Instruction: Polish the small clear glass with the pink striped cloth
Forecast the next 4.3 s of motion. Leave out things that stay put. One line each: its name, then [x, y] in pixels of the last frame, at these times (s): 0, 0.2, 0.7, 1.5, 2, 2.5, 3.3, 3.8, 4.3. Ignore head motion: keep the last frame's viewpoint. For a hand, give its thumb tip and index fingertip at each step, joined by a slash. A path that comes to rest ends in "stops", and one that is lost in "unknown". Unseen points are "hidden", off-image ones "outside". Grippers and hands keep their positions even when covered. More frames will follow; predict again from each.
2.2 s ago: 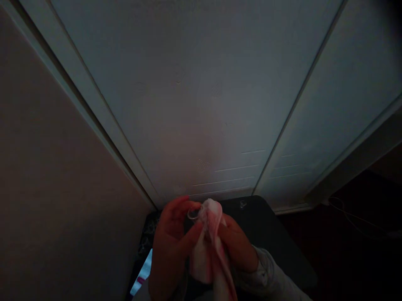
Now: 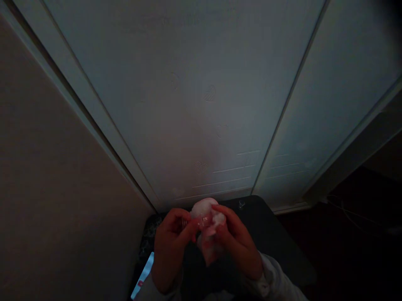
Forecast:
pink striped cloth: [209, 228] [210, 226] [218, 224] [213, 232] [217, 234] [219, 230] [216, 234] [218, 246] [220, 238]
left hand: [198, 219]/[191, 223] [197, 219]/[191, 223] [194, 216]/[189, 221] [199, 215]/[196, 230] [200, 220]/[198, 237] [198, 222]/[198, 241] [193, 215]/[194, 232] [199, 218]/[198, 235] [203, 221]/[202, 236]
right hand: [217, 226]/[211, 209] [219, 220]/[217, 202] [224, 210]/[218, 213] [210, 226]/[211, 212] [220, 217]/[217, 207] [221, 215]/[225, 204] [220, 218]/[210, 213] [218, 218]/[216, 217] [221, 223]/[213, 223]

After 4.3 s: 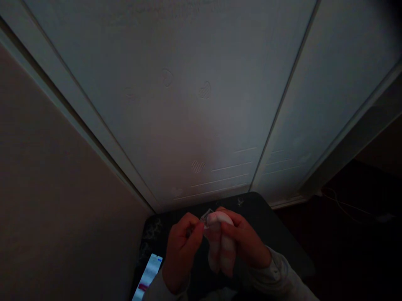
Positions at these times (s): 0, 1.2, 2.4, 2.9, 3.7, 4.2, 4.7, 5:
small clear stemmed glass: [207, 220] [210, 227] [205, 230] [203, 229] [209, 223] [206, 226] [206, 225] [208, 221]
pink striped cloth: [220, 240] [221, 235] [220, 230] [216, 231] [221, 246] [223, 233] [221, 229] [223, 237]
left hand: [202, 223]/[201, 239] [212, 235]/[204, 247] [204, 231]/[197, 242] [193, 217]/[190, 237] [199, 235]/[199, 221] [193, 231]/[194, 218] [191, 217]/[195, 232] [200, 233]/[198, 214]
right hand: [221, 224]/[212, 225] [214, 223]/[215, 234] [210, 238]/[204, 238] [205, 241]/[198, 237] [216, 221]/[217, 231] [213, 232]/[207, 234] [210, 232]/[207, 233] [215, 219]/[218, 233]

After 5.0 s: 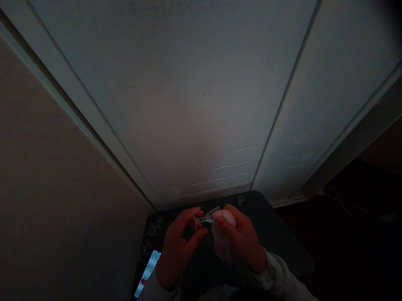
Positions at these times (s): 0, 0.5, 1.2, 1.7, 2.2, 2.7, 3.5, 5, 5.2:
small clear stemmed glass: [209, 217] [208, 221] [202, 220] [201, 223] [207, 222] [205, 219] stops
pink striped cloth: [223, 232] [223, 231] [217, 231] [214, 239] [211, 234] [212, 231] [210, 227] [212, 232] [212, 232]
left hand: [201, 229]/[199, 211] [198, 229]/[200, 217] [198, 224]/[195, 238] [197, 226]/[194, 241] [204, 228]/[202, 237] [204, 224]/[201, 237] [201, 224]/[200, 236] [194, 223]/[194, 223] [194, 221]/[194, 227]
right hand: [215, 215]/[218, 228] [215, 222]/[212, 228] [225, 216]/[209, 223] [217, 228]/[207, 231] [211, 220]/[212, 225] [210, 218]/[209, 224] [210, 218]/[211, 225] [210, 222]/[208, 222] [210, 223]/[207, 223]

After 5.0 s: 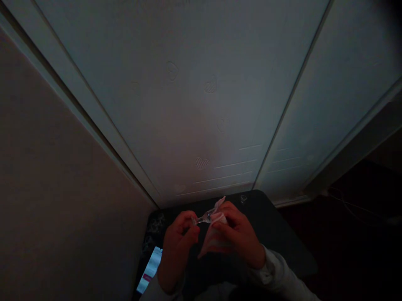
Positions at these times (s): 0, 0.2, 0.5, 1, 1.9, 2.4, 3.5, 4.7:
small clear stemmed glass: [207, 217] [207, 218] [211, 213] [209, 215] [209, 212] [206, 215] [213, 222] [202, 228]
pink striped cloth: [215, 232] [216, 232] [220, 242] [218, 228] [217, 230] [214, 229] [223, 247] [212, 232]
left hand: [197, 223]/[197, 222] [197, 221]/[196, 227] [202, 229]/[203, 214] [198, 219]/[199, 218] [196, 222]/[197, 209] [192, 218]/[194, 219] [197, 219]/[200, 211] [187, 220]/[190, 242]
right hand: [213, 222]/[211, 223] [213, 223]/[210, 223] [217, 215]/[215, 218] [216, 220]/[213, 220] [215, 214]/[213, 217] [212, 222]/[208, 224] [218, 227]/[216, 231] [207, 237]/[200, 235]

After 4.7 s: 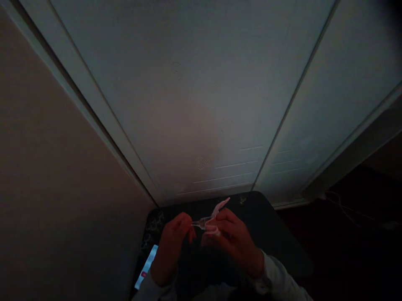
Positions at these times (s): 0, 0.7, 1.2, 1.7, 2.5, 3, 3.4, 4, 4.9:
small clear stemmed glass: [204, 223] [217, 210] [209, 212] [205, 213] [215, 207] [206, 217] [206, 222] [216, 220] [209, 217]
pink striped cloth: [214, 227] [226, 235] [218, 232] [213, 221] [223, 227] [215, 227] [217, 224] [227, 225] [217, 228]
left hand: [190, 215]/[192, 237] [205, 222]/[203, 208] [197, 223]/[197, 209] [193, 218]/[194, 216] [204, 218]/[201, 202] [194, 222]/[195, 213] [190, 210]/[196, 230] [203, 213]/[206, 230] [201, 227]/[200, 225]
right hand: [210, 232]/[203, 230] [224, 212]/[222, 217] [214, 213]/[214, 219] [211, 221]/[206, 219] [222, 210]/[219, 213] [215, 227]/[208, 223] [213, 231]/[205, 227] [225, 228]/[215, 220] [217, 223]/[209, 217]

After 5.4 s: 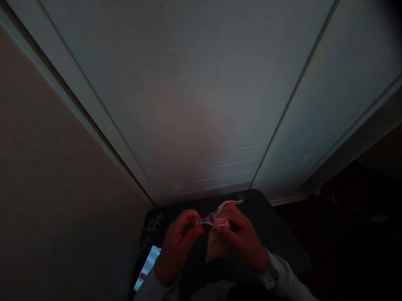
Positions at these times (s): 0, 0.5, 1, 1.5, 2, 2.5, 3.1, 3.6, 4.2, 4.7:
small clear stemmed glass: [210, 219] [212, 218] [218, 211] [215, 215] [218, 214] [222, 213] [213, 219] [210, 222] [220, 221] [224, 219]
pink striped cloth: [219, 231] [223, 222] [224, 230] [220, 234] [225, 230] [230, 224] [221, 223] [219, 228] [227, 228] [229, 225]
left hand: [200, 225]/[200, 227] [199, 210]/[203, 234] [209, 226]/[207, 208] [206, 227]/[207, 213] [210, 226]/[210, 212] [212, 225]/[213, 212] [200, 221]/[201, 215] [199, 219]/[200, 230] [208, 216]/[208, 234] [212, 214]/[213, 238]
right hand: [215, 227]/[212, 223] [217, 225]/[213, 223] [224, 211]/[224, 218] [222, 209]/[224, 219] [233, 209]/[225, 219] [231, 212]/[228, 220] [219, 226]/[215, 222] [217, 228]/[212, 227] [224, 227]/[222, 226] [228, 221]/[229, 223]

